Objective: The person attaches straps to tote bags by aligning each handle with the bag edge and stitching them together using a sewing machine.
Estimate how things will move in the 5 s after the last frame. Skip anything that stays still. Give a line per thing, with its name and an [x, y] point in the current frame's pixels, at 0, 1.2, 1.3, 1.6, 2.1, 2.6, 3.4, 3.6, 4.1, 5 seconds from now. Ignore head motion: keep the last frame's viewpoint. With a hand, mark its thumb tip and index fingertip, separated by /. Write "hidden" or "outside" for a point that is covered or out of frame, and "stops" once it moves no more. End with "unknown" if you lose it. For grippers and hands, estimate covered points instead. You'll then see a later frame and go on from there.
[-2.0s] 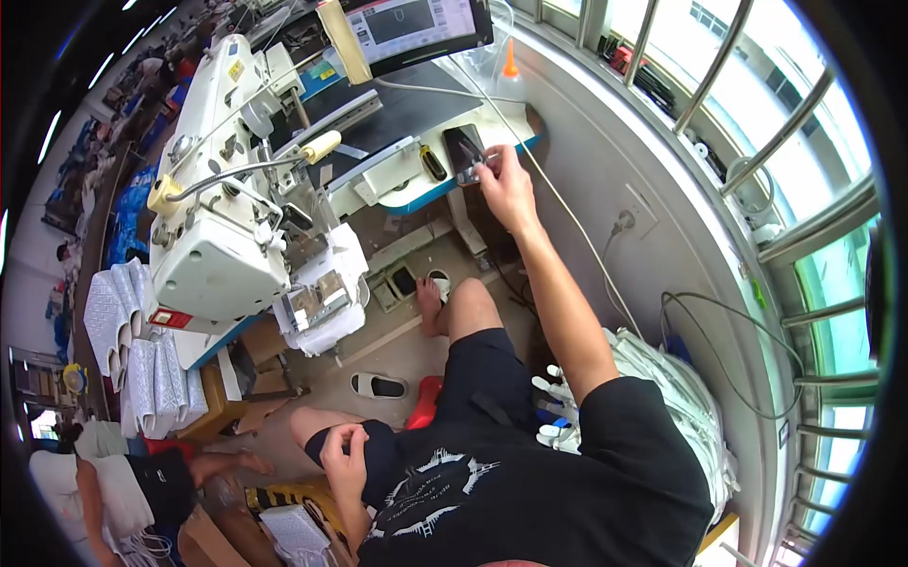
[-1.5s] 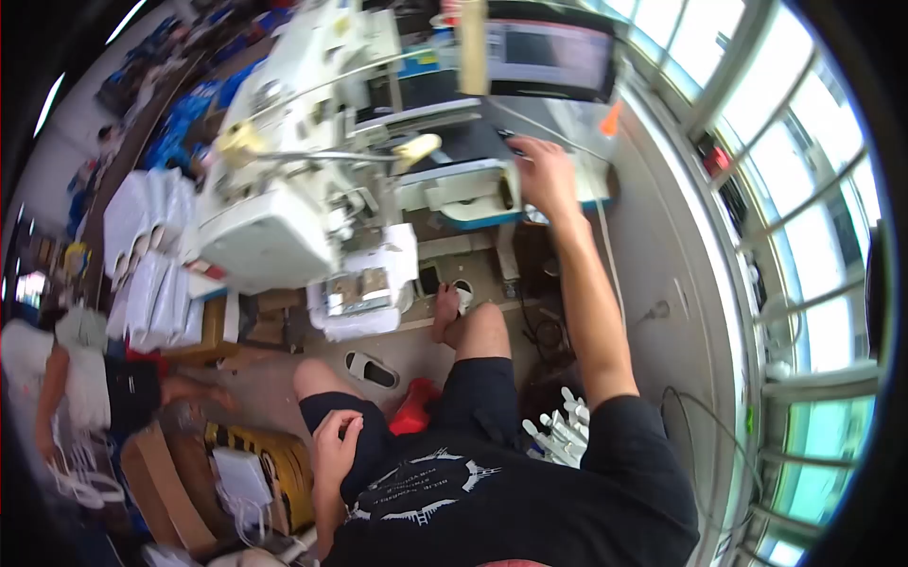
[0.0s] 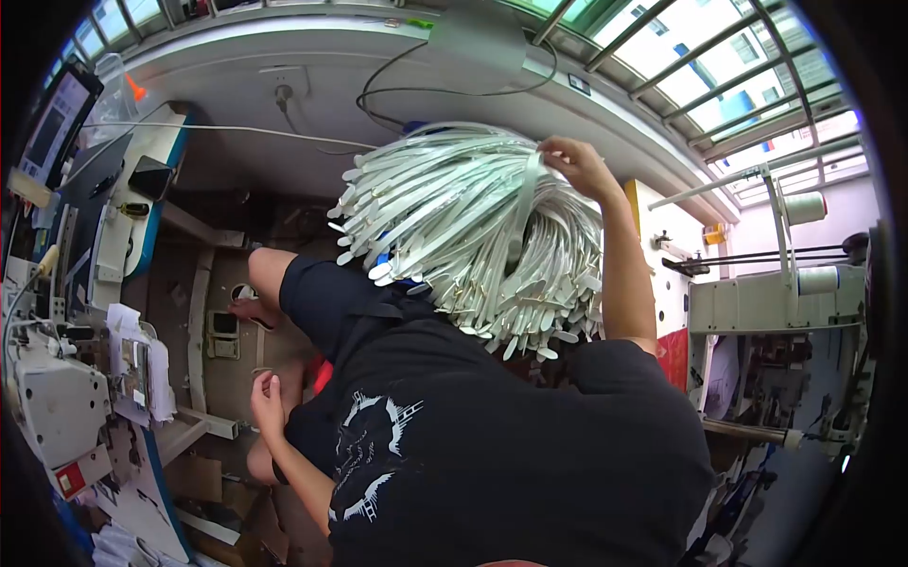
white bag strap: [529, 191] [209, 441] [205, 452] [209, 476] [111, 320] [132, 320] [109, 345] [89, 358] [75, 318] [70, 304]
left hand: [272, 378]/[269, 373] [176, 478]/[163, 462] [172, 483]/[160, 467] [173, 506]/[165, 493] [268, 404]/[257, 375] [256, 410]/[254, 403] [183, 390]/[192, 361] [176, 397]/[183, 370] [173, 381]/[193, 368] [163, 378]/[149, 383]
right hand: [544, 166]/[538, 160] [225, 416]/[241, 412] [213, 425]/[226, 423] [190, 472]/[196, 476] [62, 267]/[55, 255] [70, 245]/[69, 246] [104, 330]/[105, 333] [144, 374]/[142, 382] [141, 359]/[136, 362] [115, 356]/[110, 360]

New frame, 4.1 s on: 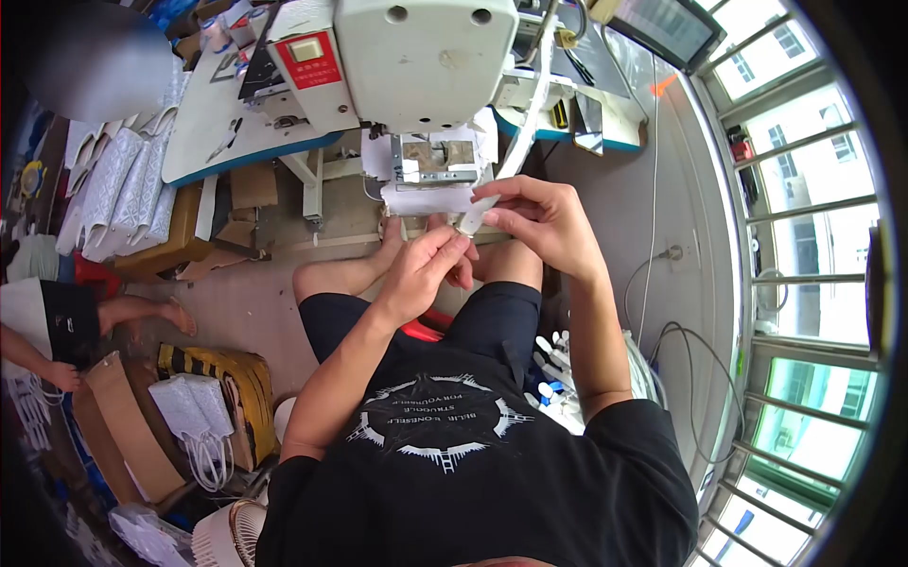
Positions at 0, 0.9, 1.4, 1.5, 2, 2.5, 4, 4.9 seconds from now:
white bag strap: [536, 106] [525, 78] [504, 75] [502, 74] [491, 106] hidden [438, 143] [438, 143]
white patterned tote bag: hidden hidden hidden hidden hidden hidden [288, 296] [395, 338]
left hand: [459, 237]/[472, 258] [454, 217]/[432, 185] [457, 211]/[430, 183] [462, 210]/[437, 180] [454, 208]/[433, 178] [450, 219]/[430, 190] [196, 326]/[198, 309] [387, 277]/[364, 278]
right hand: [492, 205]/[481, 190] [455, 134]/[448, 125] [457, 124]/[449, 114] [460, 123]/[452, 111] [473, 151]/[454, 133] [472, 178]/[460, 165] [479, 191]/[454, 166] [465, 272]/[469, 268]

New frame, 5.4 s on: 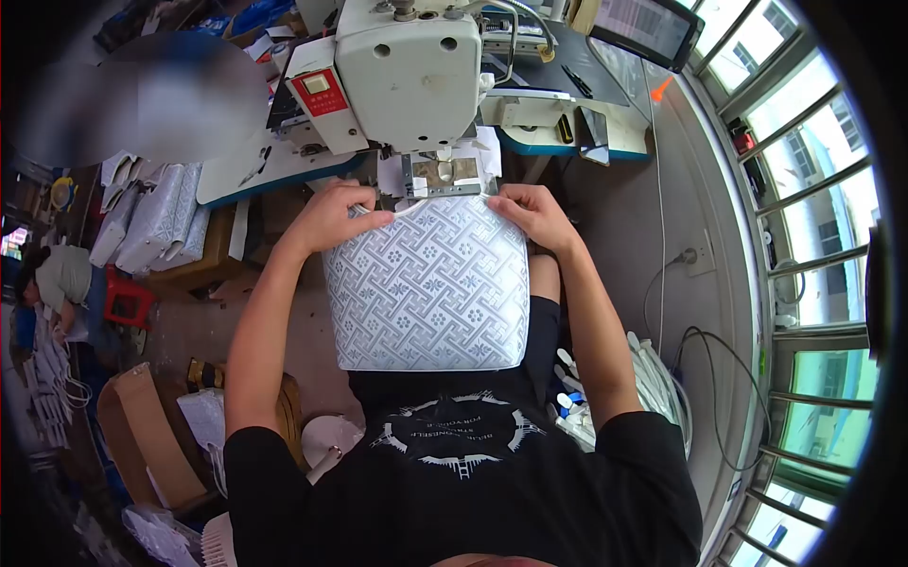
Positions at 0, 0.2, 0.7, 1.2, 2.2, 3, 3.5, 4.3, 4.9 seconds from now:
white patterned tote bag: [428, 285] [427, 275] [411, 276] [424, 270] [422, 267] [411, 276] [413, 271] [429, 269] [431, 267]
left hand: [386, 221]/[362, 214] [388, 204]/[365, 203] [389, 206]/[367, 203] [388, 206]/[364, 204] [395, 206]/[367, 207] [392, 210]/[386, 201] [396, 205]/[371, 208] [449, 208]/[434, 175] [446, 206]/[436, 175]
right hand: [488, 204]/[501, 221] [491, 189]/[503, 206] [490, 192]/[491, 212] [492, 187]/[504, 201] [485, 182]/[493, 205] [488, 184]/[490, 204] [490, 180]/[490, 199] [456, 145]/[454, 128] [458, 173]/[453, 168]

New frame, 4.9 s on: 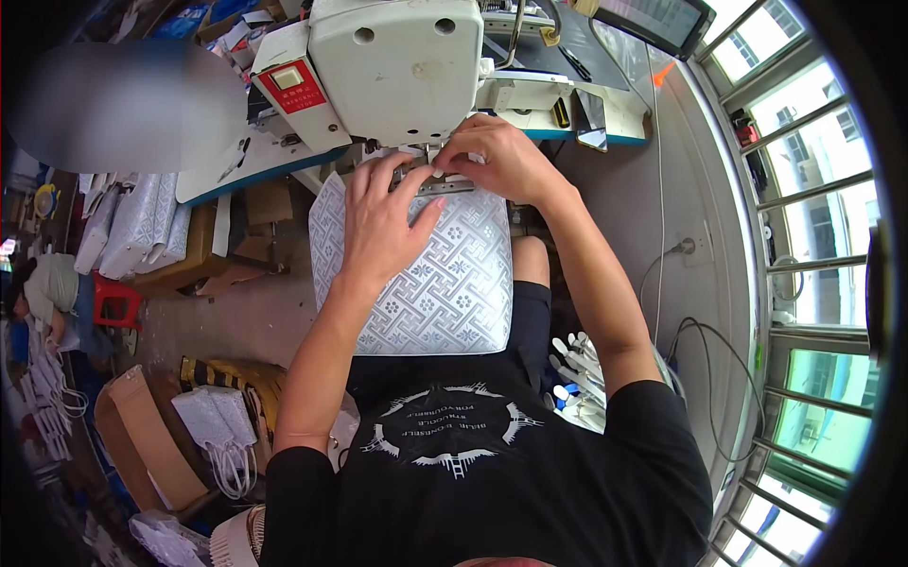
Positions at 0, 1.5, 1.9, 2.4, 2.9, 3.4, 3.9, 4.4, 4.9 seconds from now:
white bag strap: [436, 156] hidden hidden hidden [428, 159] [434, 157] [434, 157] [434, 157] [534, 102]
white patterned tote bag: [424, 272] [392, 276] [384, 272] [413, 243] [414, 254] [425, 261] [426, 275] [425, 276] [492, 320]
left hand: [438, 203]/[426, 168] [433, 206]/[425, 171] [434, 202]/[425, 172] [410, 194]/[405, 157] [418, 224]/[416, 178] [318, 270]/[307, 243] [328, 336]/[321, 303] [342, 342]/[324, 309] [423, 382]/[388, 322]
right hand: [451, 166]/[445, 159] [446, 152]/[439, 138] [455, 163]/[471, 159] [452, 141]/[452, 142] [454, 163]/[468, 156] [501, 153]/[492, 130] [538, 38]/[495, 29] [559, 177]/[512, 166] [556, 224]/[547, 232]

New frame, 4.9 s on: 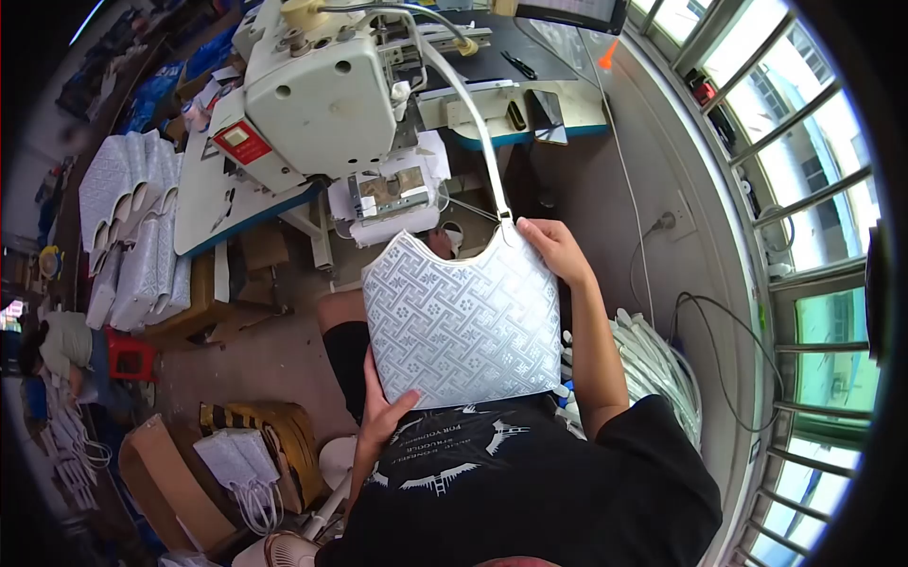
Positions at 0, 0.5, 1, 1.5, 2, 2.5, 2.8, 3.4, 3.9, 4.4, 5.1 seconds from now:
white bag strap: [474, 111] [469, 108] [469, 114] [630, 192] [533, 232] [501, 120] [533, 120] [547, 116] [536, 117] [556, 60] [460, 94]
white patterned tote bag: [463, 323] [458, 319] [455, 320] [436, 318] [410, 321] [410, 321] [410, 321] [410, 321] [425, 313] [447, 349] [407, 321]
left hand: [412, 393]/[375, 341] [423, 393]/[372, 343] [421, 389]/[372, 337] [395, 380]/[366, 337] [443, 367]/[446, 311] [446, 297]/[451, 285] [453, 297]/[455, 292] [468, 276]/[473, 277] [354, 269]/[350, 265] [358, 239]/[374, 233] [378, 244]/[385, 220]
right hand: [521, 223]/[515, 233] [508, 60]/[516, 57] [458, 77]/[453, 96] [699, 134]/[631, 123] [532, 284]/[526, 263] [458, 309]/[427, 266] [534, 168]/[501, 140] [492, 216]/[474, 195] [498, 240]/[488, 225] [431, 108]/[424, 99] [407, 138]/[406, 133]

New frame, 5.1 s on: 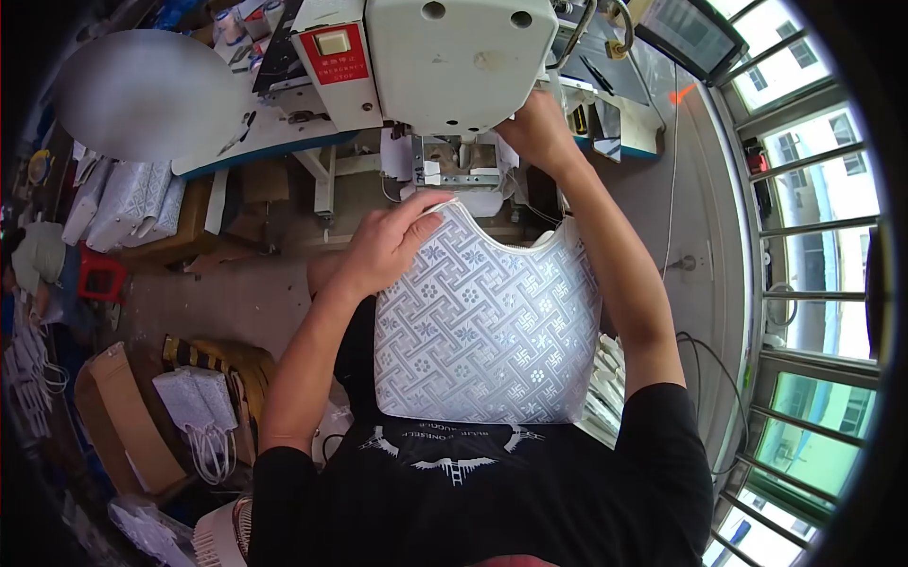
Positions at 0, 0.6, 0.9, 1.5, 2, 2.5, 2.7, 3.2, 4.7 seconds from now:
white bag strap: [555, 85] [554, 101] [550, 94] [552, 82] [551, 75] [553, 98] [552, 105] stops
white patterned tote bag: [484, 326] [484, 315] [487, 309] [519, 305] [514, 302] [503, 300] [498, 303] [486, 310] [464, 264]
left hand: [436, 218]/[448, 193] [449, 237]/[464, 195] [456, 230]/[452, 189] [465, 225]/[445, 191] [465, 224]/[444, 190] [461, 226]/[446, 193] [460, 225]/[446, 194] [454, 223]/[444, 196] [386, 178]/[362, 198]
right hand: [490, 111]/[488, 105] [488, 133]/[477, 116] [482, 131]/[472, 117] [473, 127]/[467, 124] [502, 144]/[490, 129] [480, 176]/[484, 174] [482, 173]/[488, 174] [510, 243]/[519, 244] [508, 203]/[520, 180]

